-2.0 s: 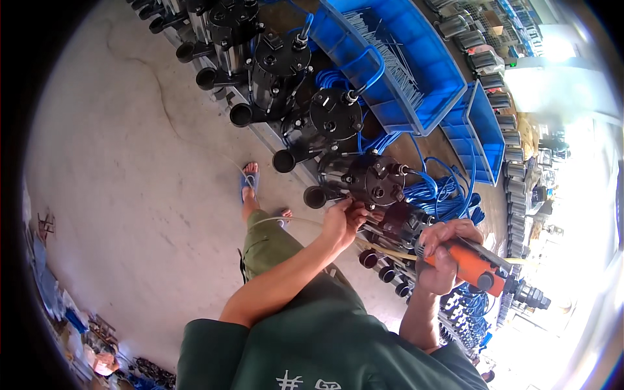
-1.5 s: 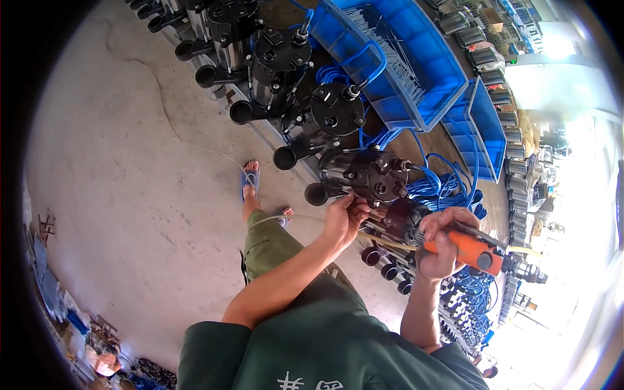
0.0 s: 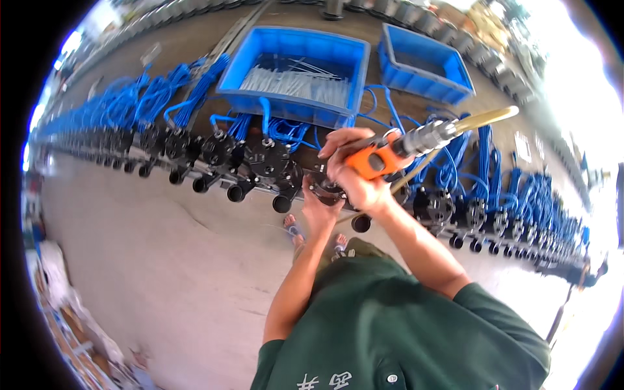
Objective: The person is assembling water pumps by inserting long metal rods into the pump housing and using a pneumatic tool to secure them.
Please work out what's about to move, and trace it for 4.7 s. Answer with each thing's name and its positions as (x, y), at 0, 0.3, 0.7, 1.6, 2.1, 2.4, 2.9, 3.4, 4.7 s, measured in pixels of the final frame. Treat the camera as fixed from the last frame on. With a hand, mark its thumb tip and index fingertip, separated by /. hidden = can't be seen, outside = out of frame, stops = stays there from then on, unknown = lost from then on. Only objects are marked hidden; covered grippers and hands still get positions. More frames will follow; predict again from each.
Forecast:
orange pneumatic wrench with air hose: (377, 159) (376, 141) (376, 129) (382, 134) (375, 137) (352, 125) (381, 201) (399, 194) (401, 187)
black water pump with blue cable: (326, 187) (323, 177) (324, 177) (332, 176) (271, 165) stops
black water pump with blue cable: (376, 196) (376, 196) (376, 196) (376, 196) (333, 179) (337, 181) (340, 183) (336, 180) (358, 200)
left hand: (340, 197)/(305, 176) (336, 198)/(313, 186) (339, 196)/(313, 183) (340, 201)/(315, 166) (343, 205)/(320, 163) (347, 202)/(323, 164) (344, 203)/(323, 164) (341, 199)/(315, 173) (356, 210)/(355, 206)
right hand: (335, 164)/(328, 141) (355, 144)/(357, 132) (360, 138)/(357, 126) (359, 143)/(363, 127) (337, 134)/(338, 116) (324, 131)/(325, 120) (348, 194)/(353, 174) (363, 191)/(369, 169) (377, 196)/(374, 182)

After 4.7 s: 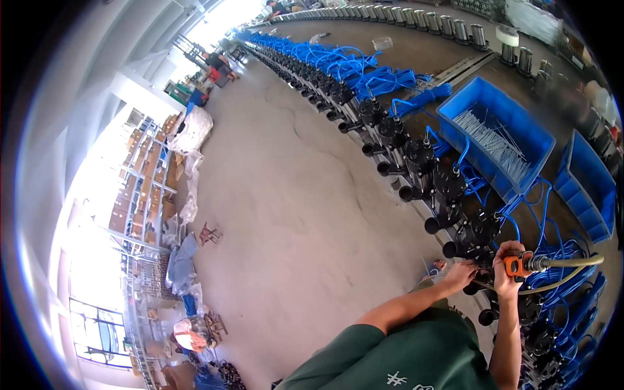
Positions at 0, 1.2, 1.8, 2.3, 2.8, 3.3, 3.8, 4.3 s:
orange pneumatic wrench with air hose: (518, 265) (537, 337) (564, 306) (551, 283) (556, 285) (537, 255) (535, 258) (562, 319)
black water pump with blue cable: (484, 265) (484, 232) stops
left hand: (476, 272)/(478, 269) (507, 267)/(508, 272) (499, 266)/(501, 267) (504, 271)/(503, 273) (487, 257)/(489, 257) (492, 260)/(492, 257) (502, 240)/(504, 238) (487, 272)/(490, 273)
right hand: (499, 260)/(504, 247) (529, 309)/(545, 303) (550, 286)/(565, 286) (541, 261)/(549, 262) (546, 266)/(559, 267) (525, 236)/(534, 235) (523, 239)/(531, 231) (548, 301)/(568, 293)

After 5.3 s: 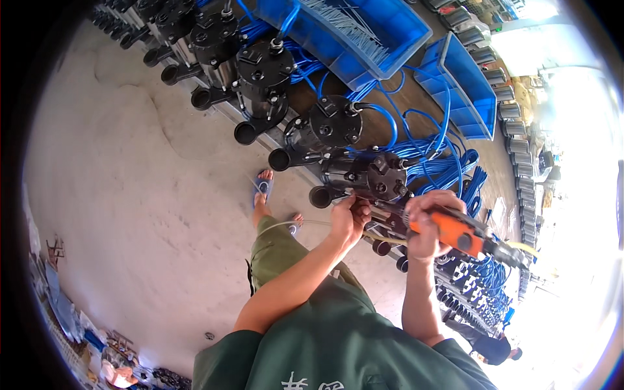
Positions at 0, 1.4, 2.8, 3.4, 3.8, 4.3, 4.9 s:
orange pneumatic wrench with air hose: (454, 231) (432, 180) (426, 186) (438, 206) (463, 267) (442, 225) (502, 307)
black water pump with blue cable: (369, 177) (357, 178) (363, 175) (368, 181) (384, 181) stops
black water pump with blue cable: (395, 219) hidden hidden hidden (386, 201) (366, 201) (397, 218)
left hand: (353, 195)/(361, 195) (361, 198)/(340, 154) (364, 199)/(353, 152) (351, 201)/(333, 177) (359, 207)/(358, 205) (355, 205)/(354, 202) (473, 185)/(473, 179)
right hand: (421, 214)/(437, 199) (390, 172)/(397, 150) (388, 176)/(394, 156) (405, 199)/(414, 183) (435, 251)/(448, 238) (416, 221)/(422, 210) (492, 282)/(504, 279)

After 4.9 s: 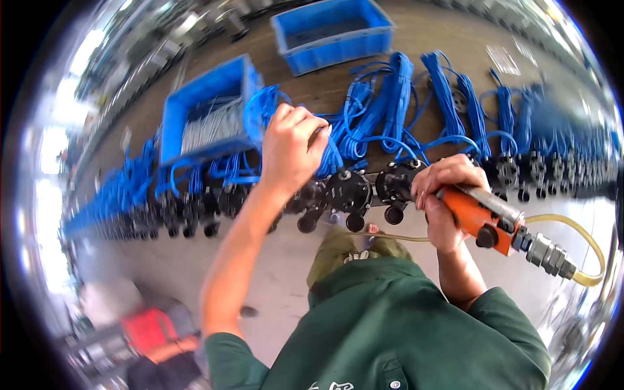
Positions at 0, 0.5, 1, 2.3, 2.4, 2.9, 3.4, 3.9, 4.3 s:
orange pneumatic wrench with air hose: (481, 216) (470, 224) (421, 178) (354, 177) (351, 178) (346, 177) (355, 154) (356, 157) (333, 150)
left hand: (329, 131)/(324, 128) (353, 181)/(367, 188) (356, 181)/(366, 186) (336, 189)/(340, 188) (337, 189)/(341, 188) (339, 191)/(340, 188) (341, 186)/(345, 183) (343, 189)/(342, 186) (311, 136)/(312, 138)
right hand: (427, 198)/(433, 183) (437, 208)/(456, 196) (382, 164)/(405, 152) (326, 170)/(338, 150) (325, 170)/(333, 149) (324, 170)/(323, 155) (325, 165)/(319, 144) (329, 167)/(322, 148) (312, 168)/(302, 158)

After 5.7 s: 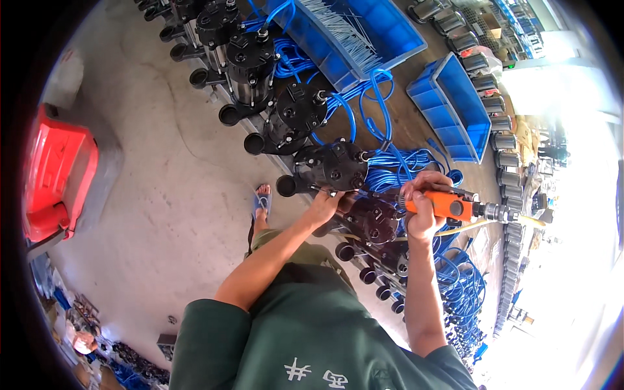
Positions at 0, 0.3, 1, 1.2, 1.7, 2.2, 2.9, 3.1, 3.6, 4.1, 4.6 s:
orange pneumatic wrench with air hose: (444, 205) (435, 200) (450, 323) (446, 295) (447, 282) (449, 278) (435, 273) (425, 269) (404, 215) (456, 229) (433, 262)
black water pump with blue cable: (369, 219) (369, 219) (369, 219) (369, 219) (369, 219) (369, 219) (369, 219) (369, 219) (354, 215) (358, 206) (365, 212)
left hand: (344, 186)/(352, 187) (342, 184)/(351, 186) (345, 222)/(353, 223) (347, 223)/(353, 223) (345, 223)/(352, 221) (347, 225)/(356, 224) (343, 223)/(352, 224) (343, 224)/(348, 228) (354, 227)/(336, 185) (343, 220)/(330, 186) (344, 224)/(333, 186)
right hand: (416, 195)/(425, 178) (407, 192)/(412, 175) (423, 304)/(441, 293) (417, 287)/(433, 267) (420, 275)/(432, 255) (422, 268)/(436, 248) (402, 264)/(412, 250) (395, 257)/(402, 245) (367, 214)/(372, 201) (432, 218)/(441, 211) (404, 249)/(411, 240)

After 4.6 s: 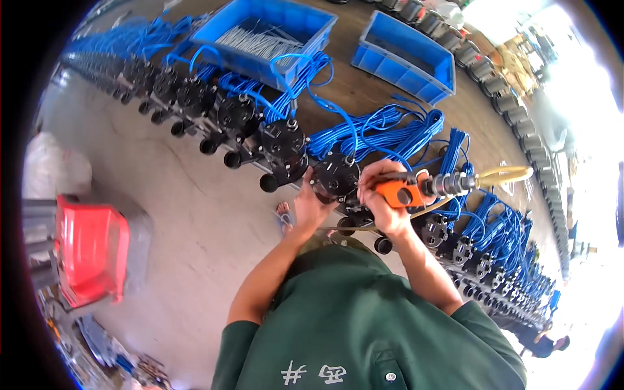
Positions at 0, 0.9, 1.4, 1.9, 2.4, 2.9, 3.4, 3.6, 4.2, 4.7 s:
orange pneumatic wrench with air hose: (404, 190) (372, 127) (382, 125) (450, 231) (404, 193) (522, 264) (479, 279) (475, 276) (461, 232) (461, 220)
left hand: (336, 201)/(309, 170) (342, 210)/(327, 165) (329, 211)/(315, 195) (344, 205)/(343, 203) (348, 208)/(347, 205) (392, 152)/(391, 147) (379, 197)/(380, 202) (373, 195)/(373, 199) (375, 203)/(375, 203) (383, 160)/(387, 161)
right hand: (364, 188)/(365, 175) (341, 131)/(343, 116) (348, 129)/(345, 121) (409, 228)/(415, 210) (374, 201)/(373, 185) (489, 247)/(510, 235) (456, 255)/(470, 251) (452, 250)/(466, 244) (440, 207)/(451, 204) (436, 198)/(448, 196)

